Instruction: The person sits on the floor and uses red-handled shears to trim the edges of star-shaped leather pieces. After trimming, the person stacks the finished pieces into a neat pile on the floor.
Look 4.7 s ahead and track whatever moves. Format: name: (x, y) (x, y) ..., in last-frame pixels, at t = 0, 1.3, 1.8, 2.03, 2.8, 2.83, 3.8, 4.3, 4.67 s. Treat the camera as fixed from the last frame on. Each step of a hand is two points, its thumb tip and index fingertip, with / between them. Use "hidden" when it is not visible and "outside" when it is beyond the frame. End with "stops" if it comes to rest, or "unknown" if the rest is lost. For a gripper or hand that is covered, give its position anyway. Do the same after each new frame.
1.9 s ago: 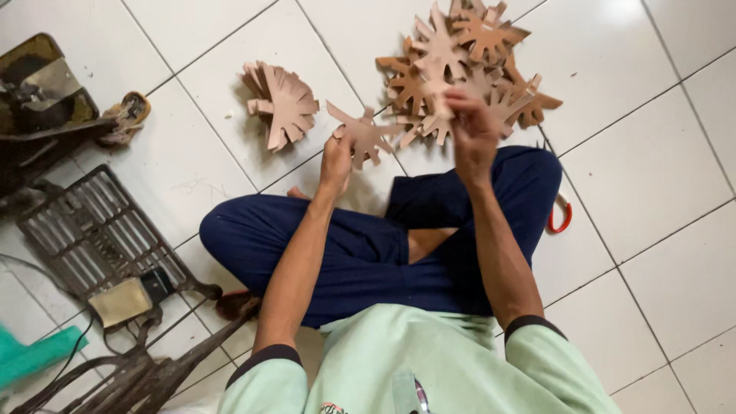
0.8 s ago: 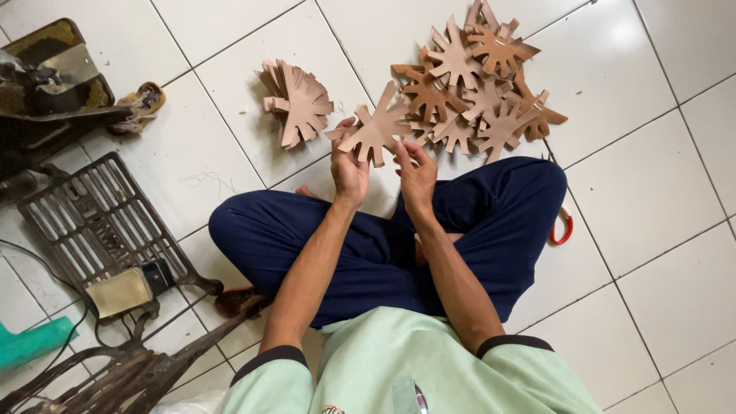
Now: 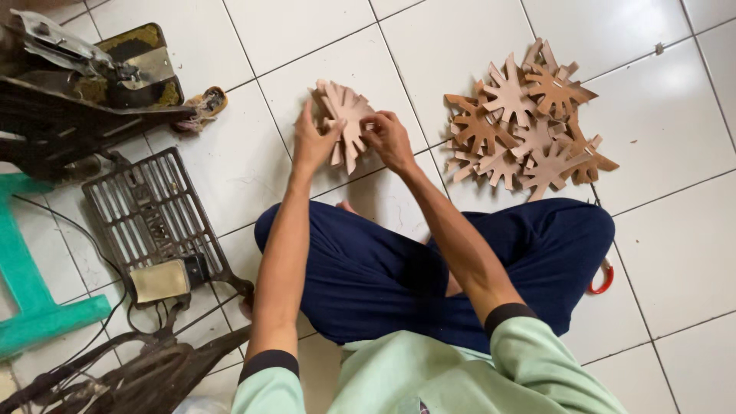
pale star-shaped leather piece: hidden (508, 135) (458, 147) (453, 151) (462, 188) (459, 183) (446, 173) (428, 181) (348, 112)
left hand: (340, 115)/(307, 93) (429, 137)/(437, 134) (411, 153)/(428, 135) (400, 154)/(416, 138) (426, 186)/(425, 169) (425, 185)/(428, 174) (419, 178)/(413, 156) (405, 175)/(402, 163) (341, 119)/(316, 92)
right hand: (357, 128)/(358, 114) (533, 153)/(520, 140) (462, 156)/(468, 146) (458, 161)/(470, 149) (464, 181)/(473, 185) (468, 181)/(477, 182) (486, 173)/(485, 157) (438, 196)/(438, 174) (363, 130)/(361, 105)

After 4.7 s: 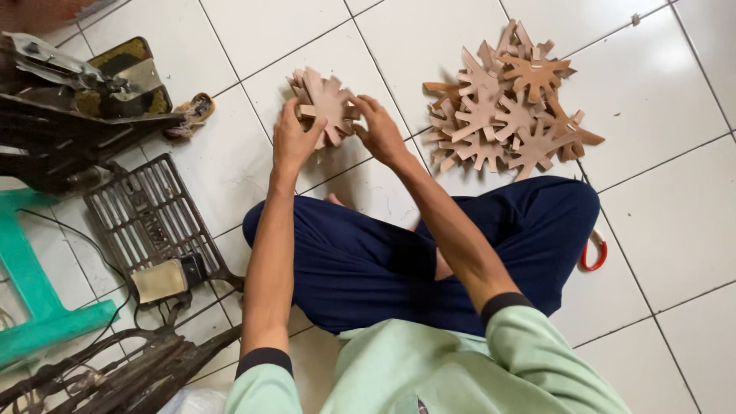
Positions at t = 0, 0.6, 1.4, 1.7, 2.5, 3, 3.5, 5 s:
pale star-shaped leather piece: (537, 147) (535, 144) (496, 120) (443, 139) (413, 144) (423, 142) (427, 135) (317, 105)
left hand: (327, 116)/(300, 91) (396, 124)/(387, 100) (419, 133)/(409, 114) (407, 142)/(396, 136) (389, 134)/(402, 140) (396, 140)/(406, 134) (387, 134)/(410, 135) (452, 113)/(446, 88)
right hand: (349, 125)/(345, 100) (521, 117)/(540, 105) (513, 119)/(513, 111) (459, 137)/(461, 135) (421, 126)/(421, 117) (435, 162)/(439, 146) (443, 156)/(445, 139) (465, 162)/(476, 154)

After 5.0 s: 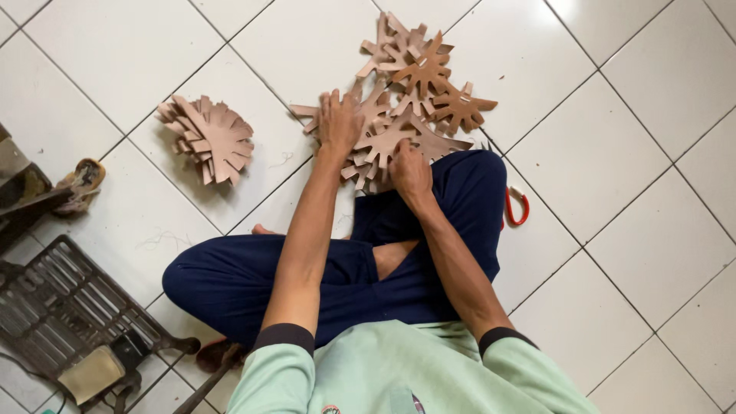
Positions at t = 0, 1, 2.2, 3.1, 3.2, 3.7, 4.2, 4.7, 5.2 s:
pale star-shaped leather piece: (385, 140) (237, 130) (231, 130) (231, 130) (231, 130) hidden hidden hidden hidden
pale star-shaped leather piece: hidden hidden (312, 153) (325, 163) (325, 166) (229, 123) (215, 129) stops
pale star-shaped leather piece: hidden hidden hidden hidden hidden hidden hidden (361, 135) (333, 156)
left hand: (363, 111)/(350, 88) (202, 132)/(205, 126) (296, 153)/(292, 156) (295, 153)/(316, 155) (301, 151)/(314, 149) (230, 131)/(179, 112) (351, 137)/(347, 113) (344, 172)/(330, 150) (292, 159)/(304, 150)
right hand: (390, 154)/(398, 144) (269, 146)/(258, 124) (406, 131)/(400, 118) (352, 177)/(348, 160) (345, 176)/(342, 157) (259, 148)/(241, 125) (392, 148)/(407, 136) (384, 135)/(389, 135) (324, 183)/(329, 166)

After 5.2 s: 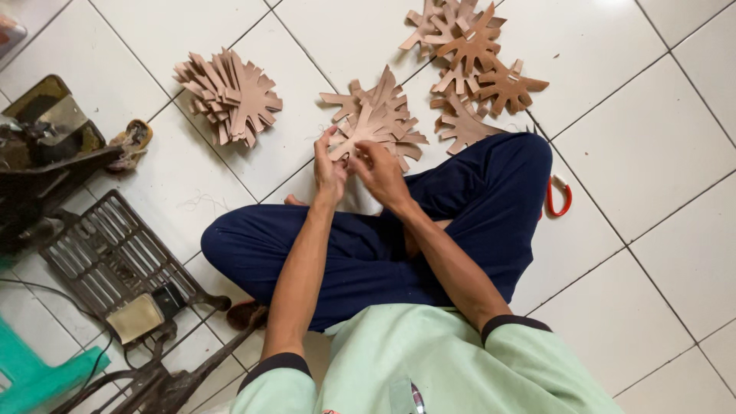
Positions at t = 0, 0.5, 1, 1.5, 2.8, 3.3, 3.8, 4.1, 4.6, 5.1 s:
pale star-shaped leather piece: (366, 132) (375, 128) (373, 135) (379, 174) (261, 91) stops
pale star-shaped leather piece: hidden hidden hidden (383, 114) (382, 111) (357, 135) (352, 126) (349, 124) (349, 110) hidden
pale star-shaped leather piece: hidden hidden hidden hidden hidden hidden (391, 115) (392, 113) (376, 103) (371, 124)
left hand: (325, 133)/(338, 125) (330, 132)/(346, 127) (335, 132)/(348, 130) (363, 158)/(369, 155) (363, 111)/(342, 74) (342, 133)/(337, 134) (334, 128)/(330, 123) (336, 135)/(308, 113) (332, 137)/(319, 110) (340, 138)/(329, 111)
right hand: (354, 160)/(361, 143) (392, 140)/(398, 130) (389, 152)/(394, 137) (400, 110)/(392, 110) (386, 142)/(400, 126) (380, 144)/(390, 129) (385, 136)/(393, 118) (396, 128)/(399, 112) (397, 84)/(386, 81) (395, 124)/(389, 111)

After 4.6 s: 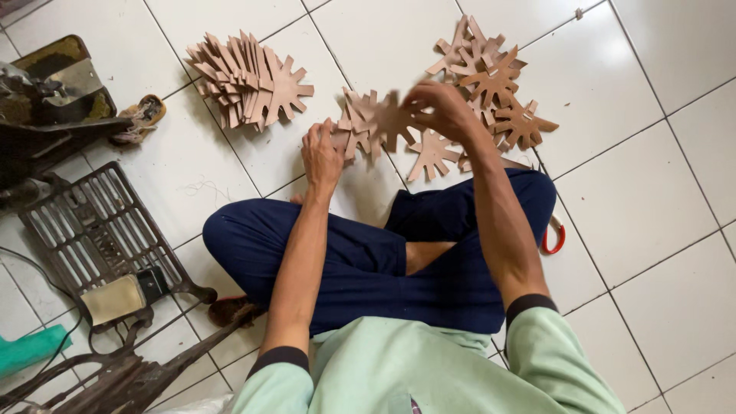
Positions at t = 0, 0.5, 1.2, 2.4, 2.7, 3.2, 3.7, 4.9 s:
pale star-shaped leather piece: (363, 121) hidden hidden (368, 145) hidden hidden hidden hidden
pale star-shaped leather piece: (393, 118) (383, 137) (380, 128) (392, 105) (369, 139) (358, 134) (362, 139) (365, 146)
left hand: (342, 144)/(335, 116) (350, 147)/(344, 119) (352, 144)/(348, 122) (347, 138)/(346, 122) (347, 141)/(336, 115) (328, 126)/(337, 121) (360, 136)/(354, 118) (355, 149)/(348, 138)
right hand: (416, 105)/(406, 100) (406, 141)/(403, 129) (395, 130)/(391, 117) (407, 115)/(404, 102) (383, 135)/(380, 127) (375, 132)/(373, 120) (371, 139)/(374, 127) (385, 141)/(380, 133)

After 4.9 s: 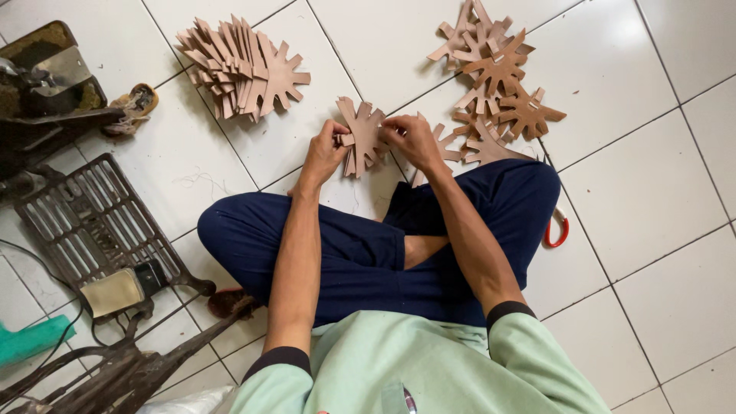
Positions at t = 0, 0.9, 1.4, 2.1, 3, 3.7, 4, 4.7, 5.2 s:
pale star-shaped leather piece: (363, 136) (279, 72) stops
pale star-shaped leather piece: (440, 149) (431, 148) (424, 143) (375, 131) hidden hidden hidden hidden hidden
pale star-shaped leather piece: (490, 149) (490, 149) (490, 149) (396, 136) (374, 125) hidden hidden hidden hidden
brown and pale star-shaped leather piece: hidden hidden (466, 118) (466, 118) (466, 118) (368, 143) (373, 136) stops
brown star-shaped leather piece: (528, 114) (528, 114) (528, 114) (528, 114) (528, 114) (528, 114) (528, 114) (525, 114) (495, 119)
left hand: (354, 138)/(347, 127) (272, 66)/(263, 51) (376, 133)/(376, 109) (354, 130)/(356, 119) (356, 132)/(357, 121) (353, 125)/(360, 121) (350, 127)/(356, 111) (354, 136)/(353, 123) (360, 135)/(359, 121)
right hand: (384, 130)/(380, 121) (422, 135)/(417, 136) (427, 154)/(436, 135) (389, 117)/(384, 116) (406, 132)/(411, 117) (381, 127)/(375, 119) (395, 146)/(395, 127) (480, 124)/(517, 90) (487, 130)/(490, 118)

